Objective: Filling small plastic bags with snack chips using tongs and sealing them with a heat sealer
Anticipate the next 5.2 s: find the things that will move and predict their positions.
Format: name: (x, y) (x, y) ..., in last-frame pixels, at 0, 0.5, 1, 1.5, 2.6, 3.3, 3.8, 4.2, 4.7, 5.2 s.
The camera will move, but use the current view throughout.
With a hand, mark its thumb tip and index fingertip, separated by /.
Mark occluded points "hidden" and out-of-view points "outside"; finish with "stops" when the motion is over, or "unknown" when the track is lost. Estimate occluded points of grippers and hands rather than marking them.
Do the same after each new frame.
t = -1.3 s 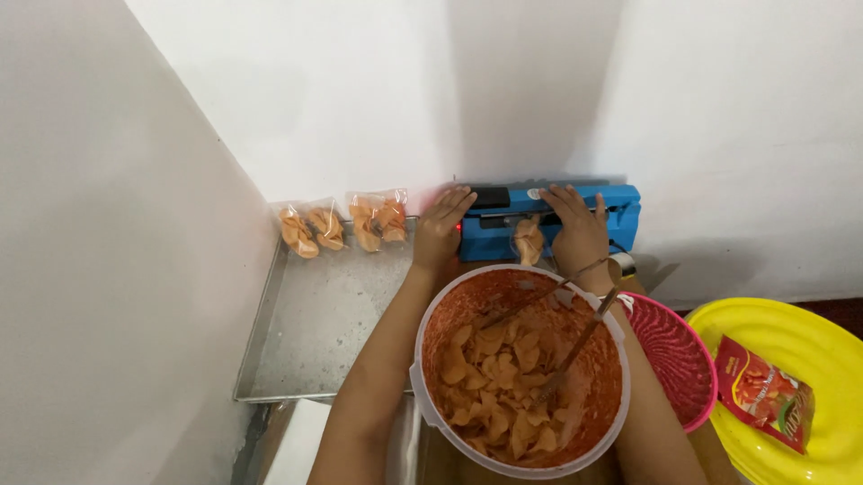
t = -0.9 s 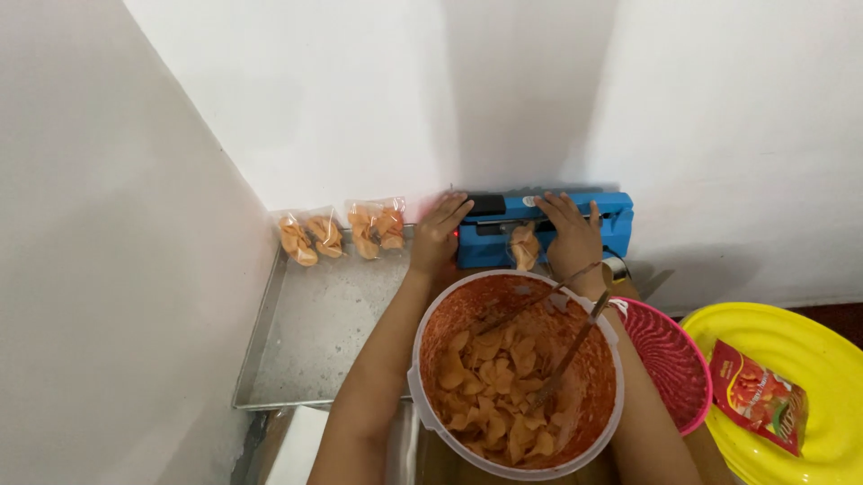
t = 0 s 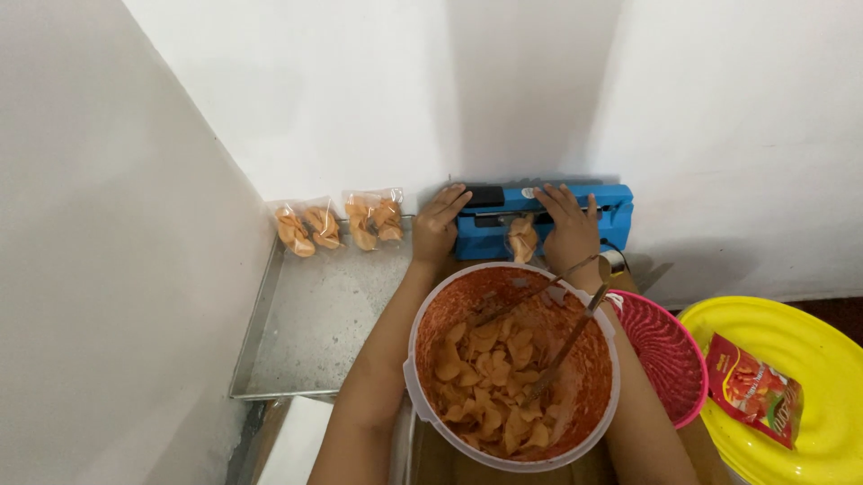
left hand: (450, 199)/(472, 191) (450, 199)/(472, 192) (452, 198)/(474, 190) (448, 198)/(473, 188) (450, 198)/(472, 191) (449, 197)/(471, 190) (451, 198)/(472, 191) (451, 198)/(472, 191) (450, 195)/(472, 188) (462, 170)/(489, 153)
right hand: (562, 222)/(534, 190) (562, 220)/(535, 189) (541, 217)/(534, 192) (529, 250)/(520, 216) (516, 243)/(515, 217) (520, 245)/(516, 221) (518, 239)/(515, 220) stops

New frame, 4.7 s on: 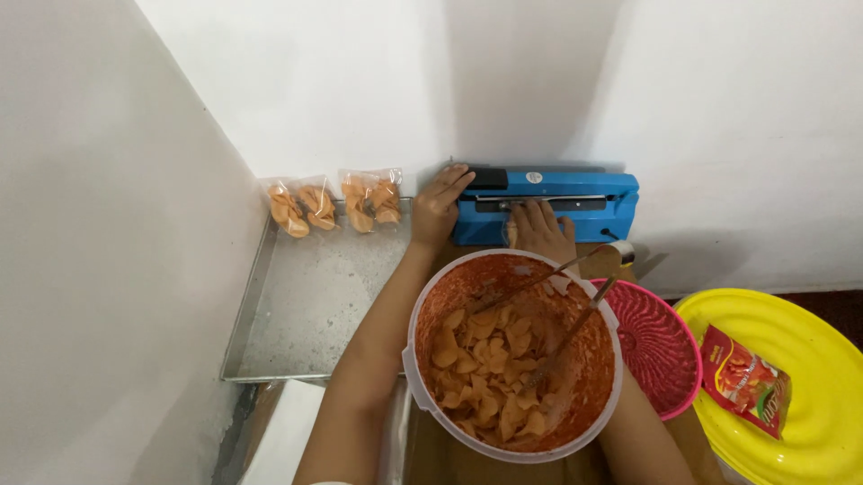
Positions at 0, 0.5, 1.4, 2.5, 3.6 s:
small clear bag of chips: (515, 228) (517, 228) (572, 218) (566, 200) (498, 184)
left hand: (452, 178)/(476, 171) (467, 152)/(496, 135) (431, 185)/(466, 153) (518, 197)/(519, 184) (468, 154)/(470, 145)
right hand: (515, 228)/(513, 207) (518, 224)/(516, 205) (557, 233)/(552, 192) (591, 224)/(565, 184) (526, 211)/(522, 178)

